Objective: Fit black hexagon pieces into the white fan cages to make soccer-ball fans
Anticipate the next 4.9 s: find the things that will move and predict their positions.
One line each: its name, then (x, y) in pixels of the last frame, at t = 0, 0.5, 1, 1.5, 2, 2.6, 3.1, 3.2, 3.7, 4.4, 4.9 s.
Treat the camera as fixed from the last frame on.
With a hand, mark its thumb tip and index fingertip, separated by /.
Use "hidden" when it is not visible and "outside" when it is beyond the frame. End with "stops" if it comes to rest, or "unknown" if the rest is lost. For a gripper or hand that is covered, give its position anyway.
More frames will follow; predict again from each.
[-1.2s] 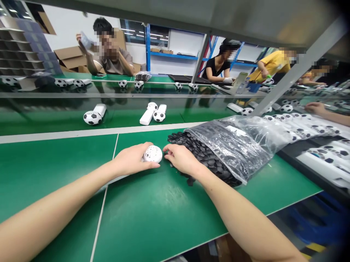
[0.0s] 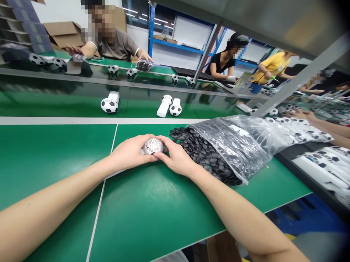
black hexagon piece: hidden hidden hidden hidden hidden (159, 151) (154, 154) (154, 154) (153, 156) (145, 158) (143, 158)
left hand: (158, 157)/(157, 140) (140, 151)/(152, 136) (135, 148)/(153, 138) (136, 148)/(153, 138) (158, 161)/(156, 138) (156, 164)/(155, 140) (159, 159)/(155, 140) (158, 159)/(155, 141) (157, 163)/(156, 144) (155, 164)/(160, 147) (154, 164)/(161, 146)
right hand: (156, 154)/(154, 139) (178, 136)/(177, 137) (175, 145)/(175, 145) (168, 143)/(167, 142) (168, 142)/(164, 140) (161, 152)/(161, 152) (156, 155)/(161, 154) (155, 155)/(160, 153) (159, 150)/(161, 143) (171, 156)/(170, 158) (162, 151)/(159, 153)

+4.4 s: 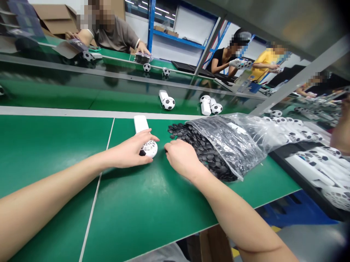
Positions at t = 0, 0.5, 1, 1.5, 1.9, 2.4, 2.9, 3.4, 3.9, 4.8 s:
white handheld fan with round cage: (148, 147) (148, 148) (147, 146) (148, 146) (145, 141) (142, 143) (141, 147) (142, 146) (142, 147) (140, 100)
black hexagon piece: hidden (155, 147) (153, 151) (152, 152) (148, 148) hidden hidden hidden hidden hidden
black hexagon piece: hidden hidden hidden hidden hidden hidden (158, 144) (147, 150) (146, 153) hidden
left hand: (152, 159)/(158, 142) (151, 159)/(159, 141) (156, 156)/(159, 145) (154, 155)/(158, 144) (154, 152)/(150, 139) (146, 154)/(149, 140) (141, 158)/(150, 141) (149, 156)/(150, 143) (144, 160)/(150, 145) (143, 109)/(134, 92)
right hand: (169, 152)/(168, 154) (160, 147)/(157, 148) (155, 152)/(158, 152) (151, 152)/(157, 151) (172, 144)/(173, 144) (174, 142)/(172, 143) (162, 143)/(158, 144) (147, 152)/(149, 151) (147, 148)/(153, 144) (171, 138)/(172, 133)

